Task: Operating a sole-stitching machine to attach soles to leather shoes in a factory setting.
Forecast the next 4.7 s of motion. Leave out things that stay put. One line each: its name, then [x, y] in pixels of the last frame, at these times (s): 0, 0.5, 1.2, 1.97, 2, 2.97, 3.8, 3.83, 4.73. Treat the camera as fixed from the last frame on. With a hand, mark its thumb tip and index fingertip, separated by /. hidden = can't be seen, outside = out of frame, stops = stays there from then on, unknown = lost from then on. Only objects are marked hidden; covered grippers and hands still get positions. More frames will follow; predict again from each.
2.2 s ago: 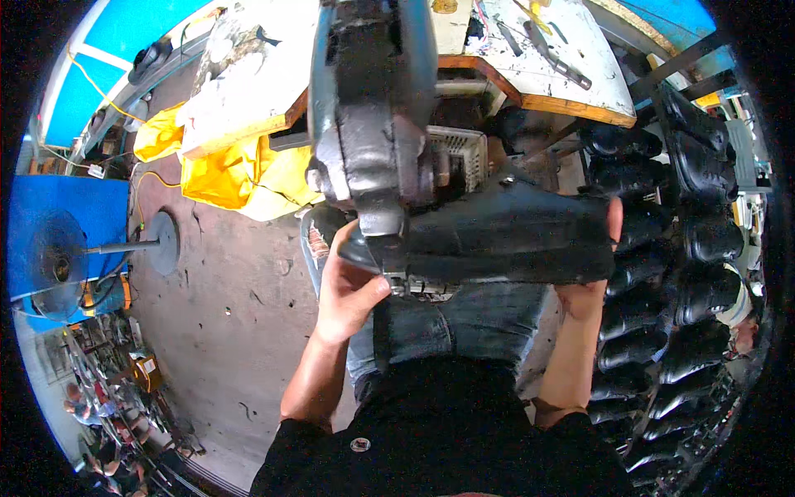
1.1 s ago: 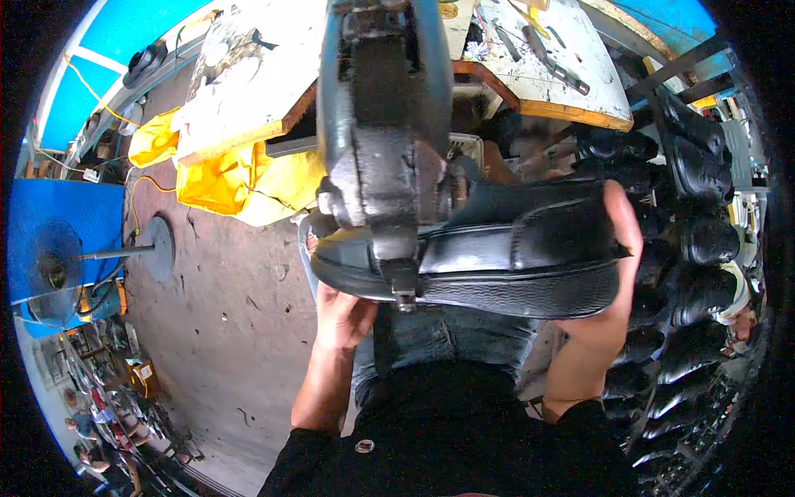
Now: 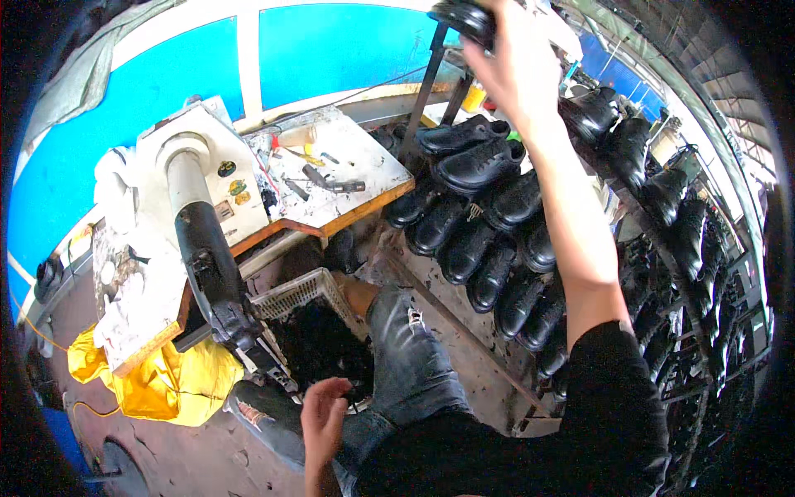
black leather shoe: [467, 19] [494, 49] stops
black leather shoe: hidden [547, 61] [361, 345] [351, 335] [345, 337] [282, 376] [327, 365] [330, 362] [353, 332]
left hand: [343, 401]/[337, 383] [348, 407]/[341, 389] [336, 405]/[277, 368] [305, 413]/[250, 379] [300, 416]/[245, 381] [310, 408]/[247, 363] [321, 405]/[281, 370] [321, 406]/[281, 369] [288, 409]/[286, 391]
right hand: [476, 51]/[486, 12] [544, 76]/[564, 58] [445, 310]/[431, 301] [424, 317]/[414, 260] [418, 319]/[409, 262] [325, 386]/[297, 344] [366, 387]/[339, 328] [371, 379]/[342, 322] [419, 333]/[390, 255]

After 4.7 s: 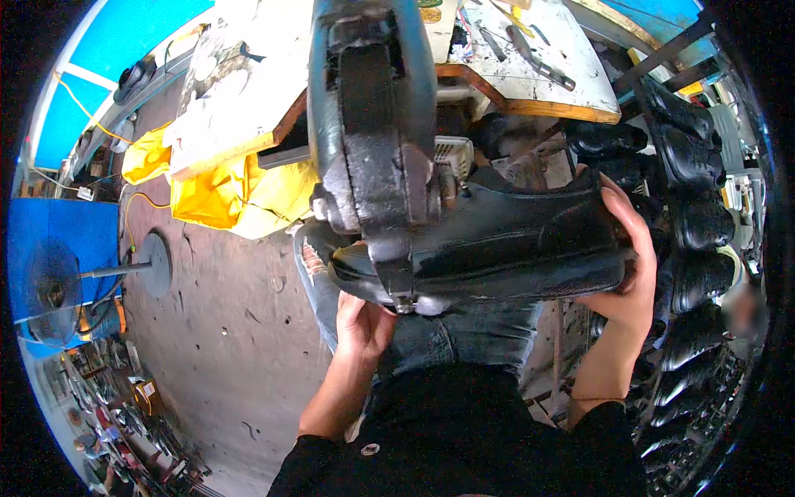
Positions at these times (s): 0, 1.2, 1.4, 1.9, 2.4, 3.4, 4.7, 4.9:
black leather shoe: [491, 245] [409, 276] [420, 270] [489, 254] hidden hidden hidden hidden
left hand: [358, 288]/[366, 265] [405, 323]/[373, 239] [421, 329]/[377, 233] [430, 317]/[402, 266] [421, 298]/[412, 254] [460, 311]/[462, 275] [426, 327]/[392, 256] [412, 325]/[386, 281]
right hand: [570, 303]/[601, 192] [425, 324]/[423, 228] [443, 309]/[470, 224] [571, 280]/[601, 208] unknown

